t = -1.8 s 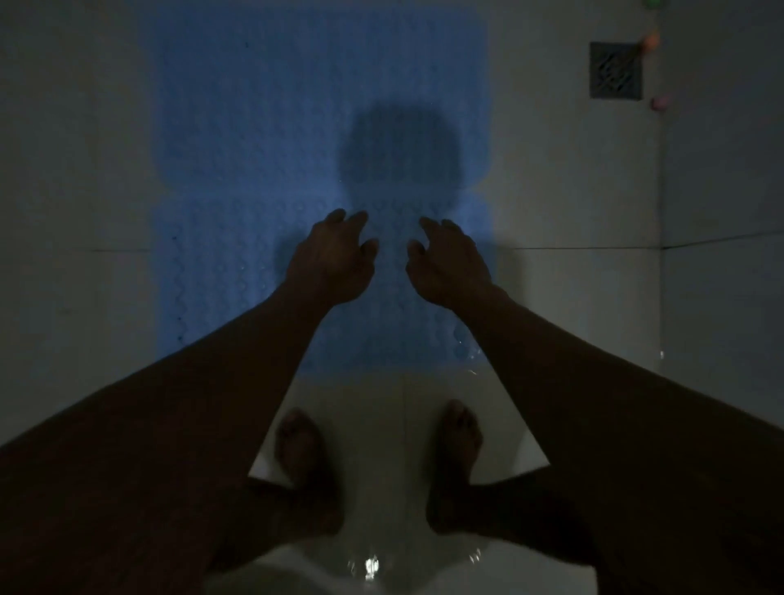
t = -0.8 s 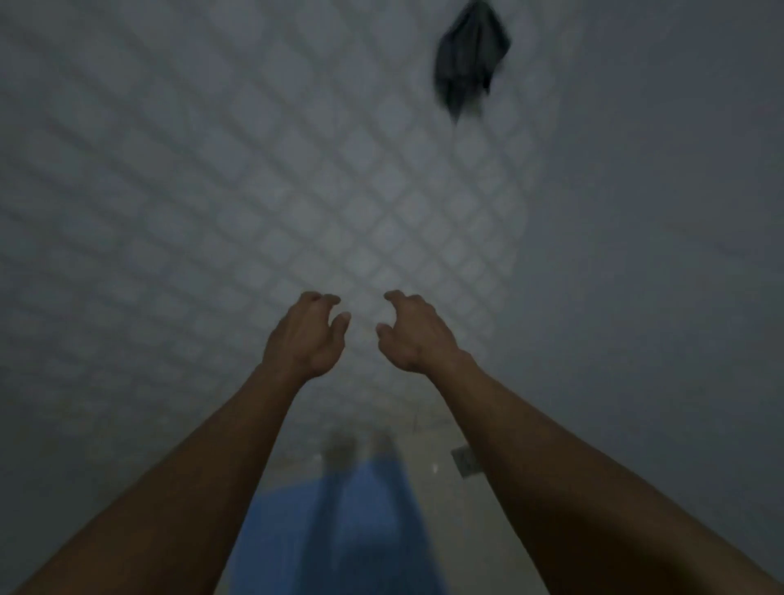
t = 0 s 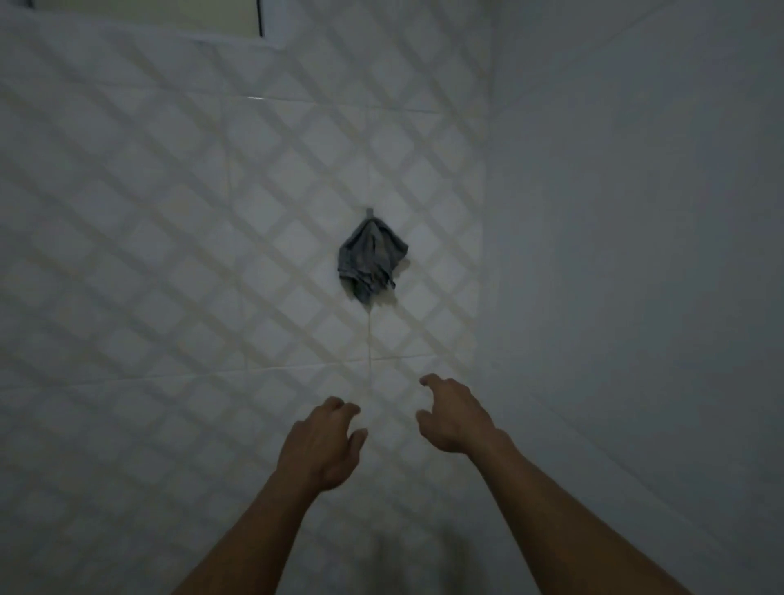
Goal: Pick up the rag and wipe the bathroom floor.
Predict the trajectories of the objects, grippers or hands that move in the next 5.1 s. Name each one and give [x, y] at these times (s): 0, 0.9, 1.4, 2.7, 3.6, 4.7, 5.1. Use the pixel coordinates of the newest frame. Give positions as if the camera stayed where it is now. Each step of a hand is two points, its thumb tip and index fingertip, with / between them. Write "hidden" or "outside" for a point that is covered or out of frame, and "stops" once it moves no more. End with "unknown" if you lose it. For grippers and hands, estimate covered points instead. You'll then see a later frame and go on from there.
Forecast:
gray striped rag: [370, 258] [370, 258] [373, 255] [421, 487] outside outside outside
left hand: [366, 424]/[358, 403] [354, 255]/[337, 243] [361, 256]/[349, 258] [400, 481]/[386, 467] outside outside outside
right hand: [417, 410]/[424, 376] [398, 272]/[410, 255] [379, 255]/[391, 251] [450, 452]/[443, 434] outside outside outside

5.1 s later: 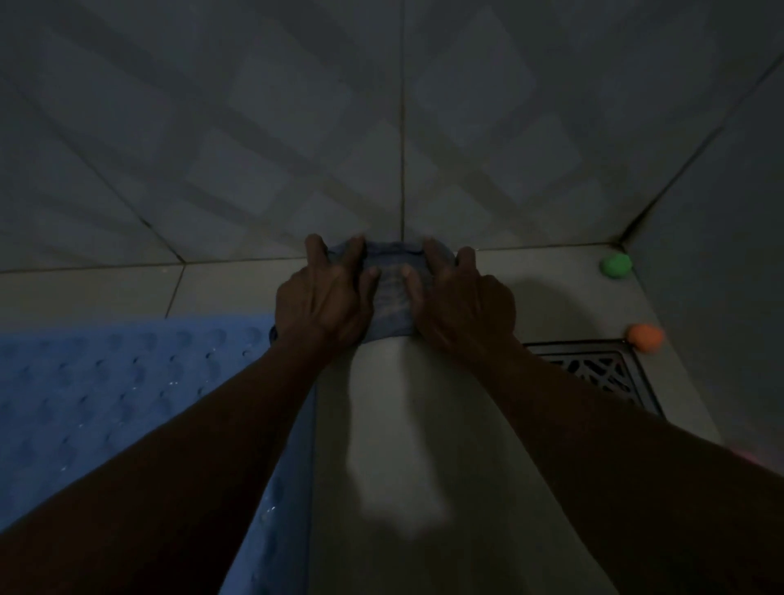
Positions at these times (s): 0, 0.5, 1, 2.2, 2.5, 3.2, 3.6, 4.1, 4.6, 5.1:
gray striped rag: [388, 290] [391, 291] [393, 326] outside outside outside hidden hidden hidden hidden
left hand: [376, 265]/[359, 235] [379, 280]/[353, 246] [382, 319]/[353, 277] outside/[331, 547] outside outside outside unknown
right hand: [409, 268]/[431, 234] [401, 284]/[431, 239] [404, 325]/[433, 272] outside/[456, 544] outside outside unknown

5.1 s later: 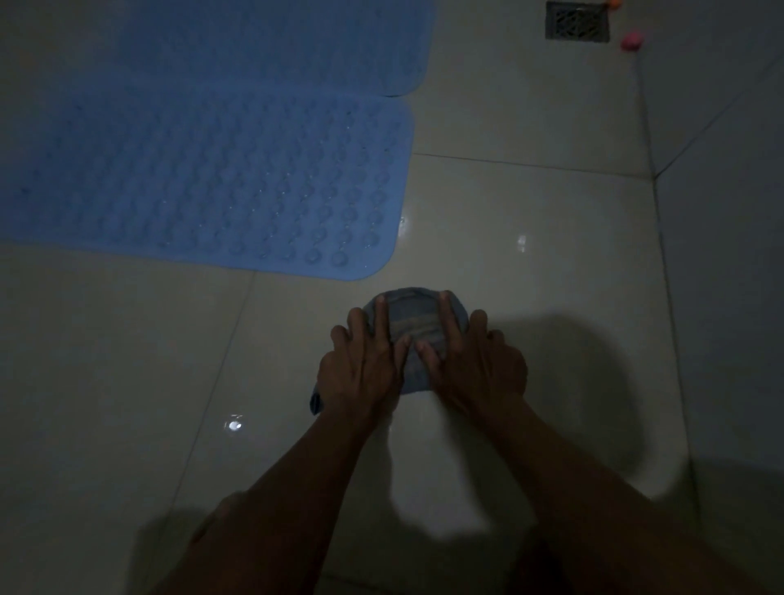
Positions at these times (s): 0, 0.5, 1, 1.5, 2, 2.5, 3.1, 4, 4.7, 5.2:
gray striped rag: [412, 335] [343, 337] [263, 325] [188, 301] [119, 306] [54, 307] outside outside outside outside
left hand: [406, 334]/[374, 293] [337, 341]/[294, 316] [255, 328]/[212, 312] [179, 306]/[131, 300] [120, 312]/[69, 311] [50, 313]/outside outside outside outside outside
right hand: [422, 339]/[452, 288] [361, 331]/[364, 286] [276, 316]/[272, 273] [196, 293]/[195, 251] [130, 294]/[115, 254] [57, 295]/[51, 260] outside outside outside outside

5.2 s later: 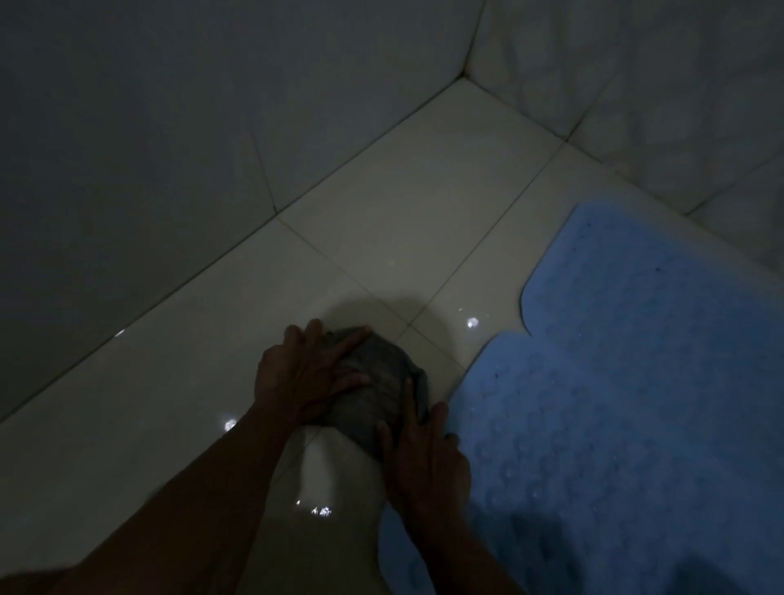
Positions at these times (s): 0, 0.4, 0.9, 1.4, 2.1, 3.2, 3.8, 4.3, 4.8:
gray striped rag: [371, 385] [402, 353] [435, 312] [468, 279] [507, 225] [554, 179] [582, 165] [649, 198] [710, 239]
left hand: [369, 374]/[365, 321] [401, 342]/[399, 296] [433, 300]/[431, 260] [462, 268]/[460, 230] [503, 215]/[504, 186] [554, 164]/[552, 142] [568, 164]/[566, 141] [642, 182]/[626, 178] [703, 218]/[684, 216]
right hand: [380, 418]/[422, 372] [415, 381]/[449, 345] [447, 345]/[474, 313] [472, 319]/[489, 293] [520, 240]/[542, 224] [568, 196]/[587, 180] [610, 169]/[615, 157] [672, 202]/[677, 187] [735, 244]/[736, 232]

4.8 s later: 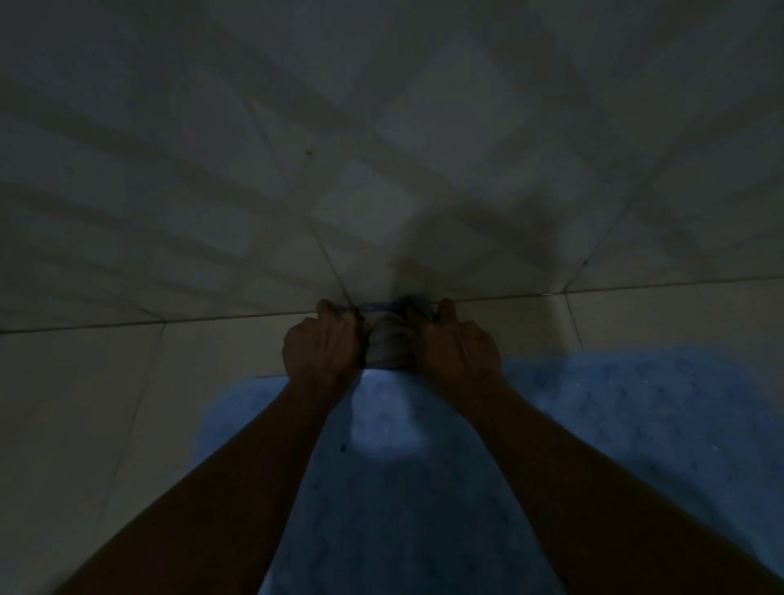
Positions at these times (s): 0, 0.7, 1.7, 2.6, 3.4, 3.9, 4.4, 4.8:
gray striped rag: [388, 336] [470, 332] [584, 325] outside outside outside outside outside
left hand: [358, 321]/[348, 321] [443, 315]/[421, 314] [571, 323]/[542, 294] outside/[762, 281] outside outside outside outside/[720, 336]
right hand: [412, 331]/[410, 302] [506, 328]/[502, 311] [613, 328]/[613, 284] outside outside outside outside outside

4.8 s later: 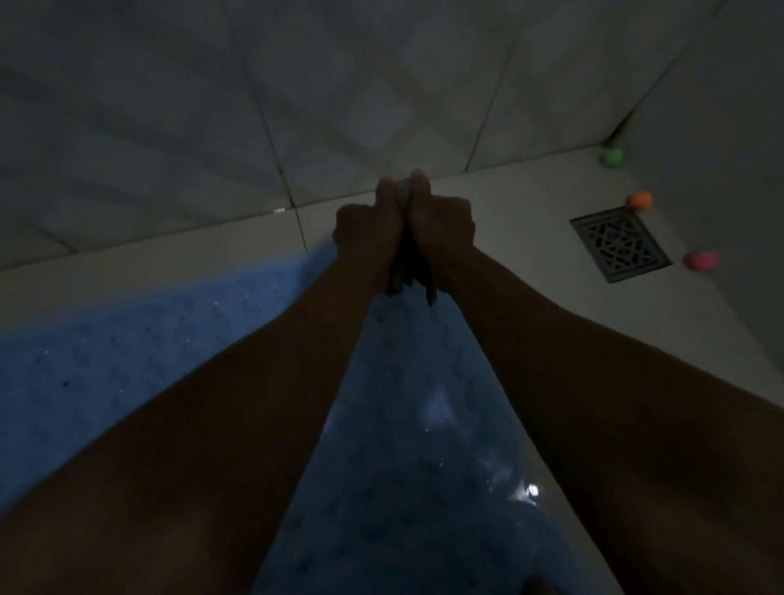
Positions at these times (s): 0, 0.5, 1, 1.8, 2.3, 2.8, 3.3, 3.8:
gray striped rag: [408, 245] [366, 298] outside hidden hidden hidden hidden hidden
left hand: [386, 173]/[381, 217] [341, 230]/[340, 268] outside unknown
right hand: [415, 168]/[401, 215] [370, 227]/[369, 260] outside unknown

